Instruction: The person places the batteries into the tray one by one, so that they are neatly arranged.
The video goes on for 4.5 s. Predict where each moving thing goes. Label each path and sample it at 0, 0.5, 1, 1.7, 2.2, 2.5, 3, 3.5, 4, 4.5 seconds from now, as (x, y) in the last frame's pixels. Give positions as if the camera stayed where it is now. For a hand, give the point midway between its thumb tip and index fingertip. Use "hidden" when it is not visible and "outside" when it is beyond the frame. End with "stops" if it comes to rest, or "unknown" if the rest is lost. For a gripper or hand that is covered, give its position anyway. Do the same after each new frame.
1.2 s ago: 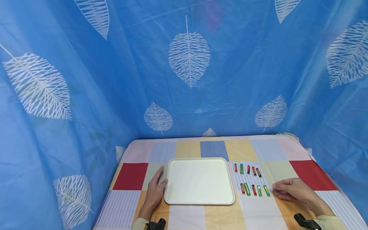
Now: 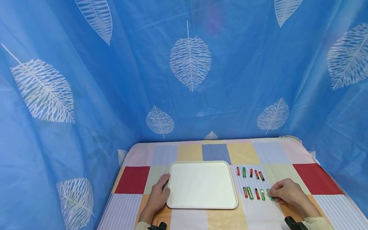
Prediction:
green battery: (270, 195) (271, 195) (272, 195) (270, 180) (240, 170) (223, 168) (201, 173) (183, 179) (174, 183) (171, 183)
right hand: (272, 196) (272, 197) (272, 197) (270, 181) (240, 168) (223, 167) (202, 173) (184, 180) (175, 183) (173, 182)

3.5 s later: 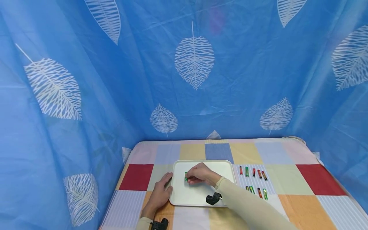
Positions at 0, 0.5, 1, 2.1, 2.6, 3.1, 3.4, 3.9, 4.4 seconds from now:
green battery: (186, 177) (177, 181) (174, 180) stops
right hand: (187, 178) (178, 181) (176, 180) (187, 177) (208, 174) (232, 175) (247, 178) (270, 186) (270, 193)

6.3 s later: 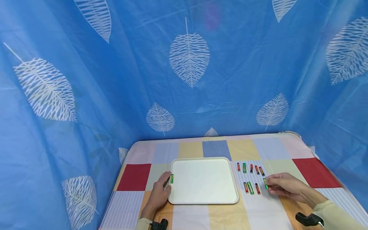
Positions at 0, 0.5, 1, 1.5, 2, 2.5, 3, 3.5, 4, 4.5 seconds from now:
green battery: (266, 184) (249, 181) (229, 176) (213, 175) (195, 176) (181, 176) (177, 177) stops
right hand: (266, 183) (249, 180) (230, 176) (213, 175) (195, 176) (181, 176) (177, 178) (177, 178) (180, 177) (192, 176)

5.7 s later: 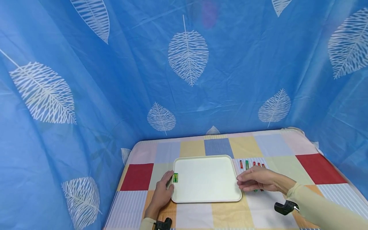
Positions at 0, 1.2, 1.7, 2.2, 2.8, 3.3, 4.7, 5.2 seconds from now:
red and black battery: (261, 186) (261, 186) (261, 186) (263, 187) (248, 174) (225, 174) (181, 177) (179, 178)
right hand: (239, 181) (263, 184) (262, 186) (263, 184) (248, 173) (226, 172) (181, 178) (180, 178)

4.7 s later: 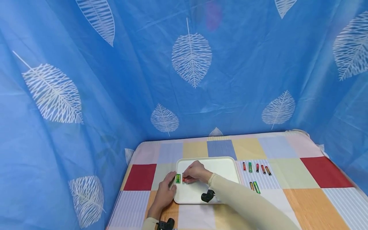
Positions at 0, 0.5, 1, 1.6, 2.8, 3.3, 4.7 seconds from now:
right hand: (184, 178) (183, 178) (185, 178) (199, 182) (248, 181) (263, 187) (260, 190)

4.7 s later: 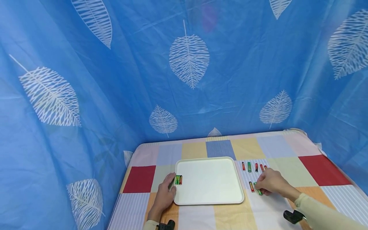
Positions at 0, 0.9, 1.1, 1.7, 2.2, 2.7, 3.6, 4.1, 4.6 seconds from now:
larger green battery: (258, 188) (244, 180) (236, 180) (214, 177) (203, 177) (193, 177) (183, 180) stops
right hand: (259, 189) (245, 179) (237, 179) (215, 176) (203, 177) (194, 178) (185, 180) (185, 180) (190, 179)

